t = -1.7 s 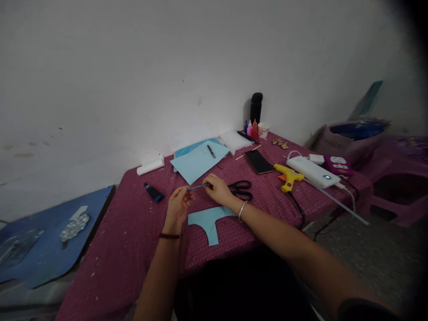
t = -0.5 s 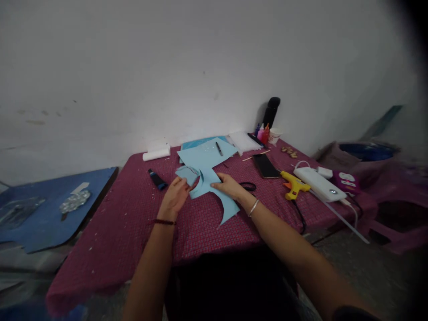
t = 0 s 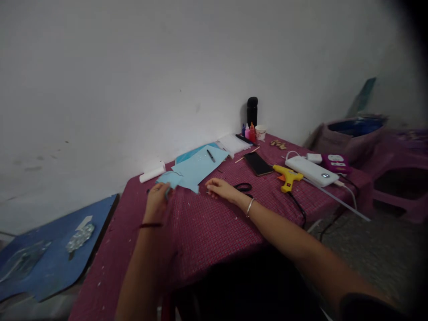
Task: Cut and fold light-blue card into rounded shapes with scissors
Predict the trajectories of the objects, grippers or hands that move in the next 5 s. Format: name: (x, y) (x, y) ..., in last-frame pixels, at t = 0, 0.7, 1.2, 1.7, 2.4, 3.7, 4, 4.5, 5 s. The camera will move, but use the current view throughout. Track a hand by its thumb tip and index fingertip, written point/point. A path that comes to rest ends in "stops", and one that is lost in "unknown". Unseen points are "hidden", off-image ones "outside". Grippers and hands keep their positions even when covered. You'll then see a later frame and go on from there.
rounded light-blue card pieces: (189, 185) (203, 190) (210, 203) (207, 197) (203, 197) (210, 207) stops
T-shaped light-blue card offcut: (188, 190) (159, 183) stops
light-blue card sheet: (200, 165) (200, 165) (200, 165) (200, 165) (200, 165) (200, 165) (200, 165) (198, 158) (205, 190)
right hand: (208, 187)/(207, 187) (205, 192)/(204, 187) (210, 204)/(210, 204) (209, 198)/(210, 200) (207, 199)/(205, 191) (228, 186)/(227, 185) (228, 186)/(227, 185) (228, 185)/(225, 184) (235, 182)/(231, 179)

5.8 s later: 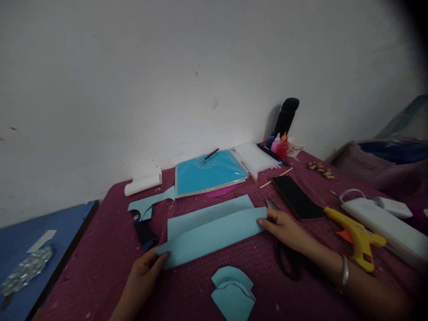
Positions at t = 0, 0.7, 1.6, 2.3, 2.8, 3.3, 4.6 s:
light-blue card sheet: (211, 230) (229, 266) (234, 251) stops
plastic-wrapped pack of blue and coloured card: (209, 173) (209, 173) (209, 173) (207, 170) (206, 168) (203, 164) (204, 162)
right hand: (257, 220)/(255, 223) (279, 214)/(257, 221) (244, 191)/(233, 183) (244, 186)/(235, 182) (234, 187)/(228, 183) (235, 182)/(228, 171) (222, 174)/(222, 177)

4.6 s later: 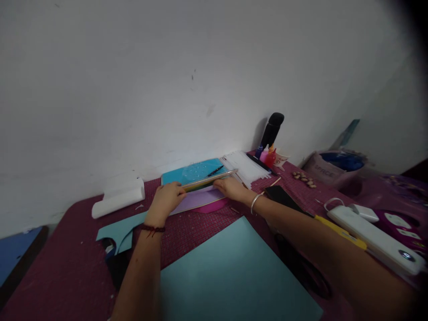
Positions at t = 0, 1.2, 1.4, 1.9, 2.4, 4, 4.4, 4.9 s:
light-blue card sheet: hidden (195, 197) (195, 194) (199, 192) (197, 193) (221, 276) stops
left hand: (186, 195)/(186, 197) (184, 214)/(188, 191) (185, 211)/(187, 192) (188, 199)/(187, 200) (185, 195)/(184, 200) (183, 187)/(185, 191) (182, 186)/(185, 188) (181, 189)/(183, 196)
right hand: (216, 186)/(215, 189) (210, 205)/(206, 189) (210, 196)/(208, 193) (210, 194)/(208, 194) (209, 195)/(207, 191) (226, 293)/(226, 288) (198, 209)/(195, 202) (198, 203)/(199, 204)

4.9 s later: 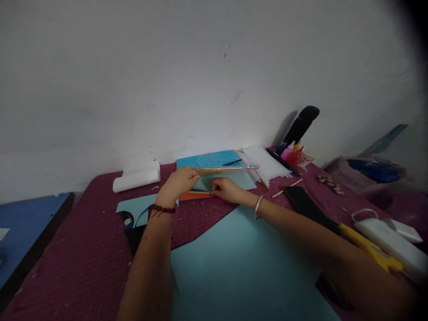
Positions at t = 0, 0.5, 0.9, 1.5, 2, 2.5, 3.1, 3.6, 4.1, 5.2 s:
light-blue card sheet: (214, 183) (216, 181) (212, 183) (224, 196) (240, 269) (240, 269) (240, 269) (240, 269) hidden hidden
light-blue card sheet: hidden hidden hidden hidden (215, 190) (215, 185) (225, 250) (240, 268) stops
lilac card sheet: (214, 191) (214, 191) (214, 191) (214, 191) (214, 191) (214, 191) (214, 191) (215, 185) (229, 179) (232, 180)
left hand: (198, 176)/(198, 183) (201, 171)/(200, 177) (199, 168)/(197, 178) (194, 162)/(194, 178) (196, 164)/(195, 178) unknown
right hand: (212, 192)/(213, 193) (211, 189)/(214, 192) (213, 190)/(222, 189) (235, 214)/(241, 217) (219, 230)/(212, 214) (216, 191)/(218, 194) (238, 302)/(229, 288) (208, 200)/(204, 188) (203, 182)/(207, 185) (206, 181)/(210, 185)

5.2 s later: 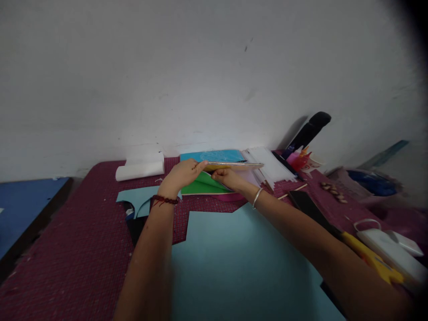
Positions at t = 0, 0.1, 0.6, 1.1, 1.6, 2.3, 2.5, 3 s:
plastic-wrapped pack of blue and coloured card: (217, 158) (217, 158) (217, 158) (215, 161) (220, 161) (222, 164) (233, 177) (233, 177)
lilac card sheet: (237, 178) (237, 178) (233, 180) (232, 182) (231, 184) (226, 186) stops
left hand: (207, 163)/(199, 176) (207, 170)/(201, 177) (192, 174)/(198, 169) (195, 182)/(196, 178) (213, 180)/(208, 179) (212, 176)/(205, 183) (210, 191)/(207, 183) unknown
right hand: (212, 177)/(215, 181) (211, 177)/(215, 182) (210, 185)/(214, 188) (212, 184)/(212, 186) (214, 190)/(209, 189) (249, 202)/(240, 197) (269, 229)/(255, 219) (270, 209)/(266, 205)

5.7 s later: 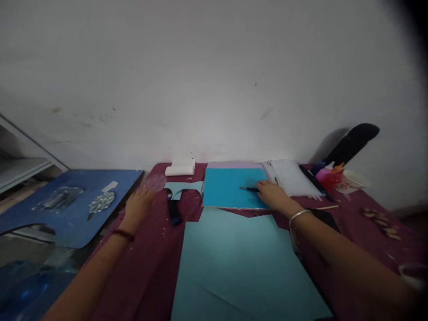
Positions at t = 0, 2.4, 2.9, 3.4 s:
plastic-wrapped pack of blue and coloured card: (235, 187) (240, 182) (209, 298) outside
clear plastic scrap: (153, 183) (150, 205) stops
left hand: (156, 196)/(159, 195) (223, 188)/(219, 183) unknown
right hand: (260, 191)/(256, 188) (257, 196)/(256, 182) (288, 247)/(281, 232) outside

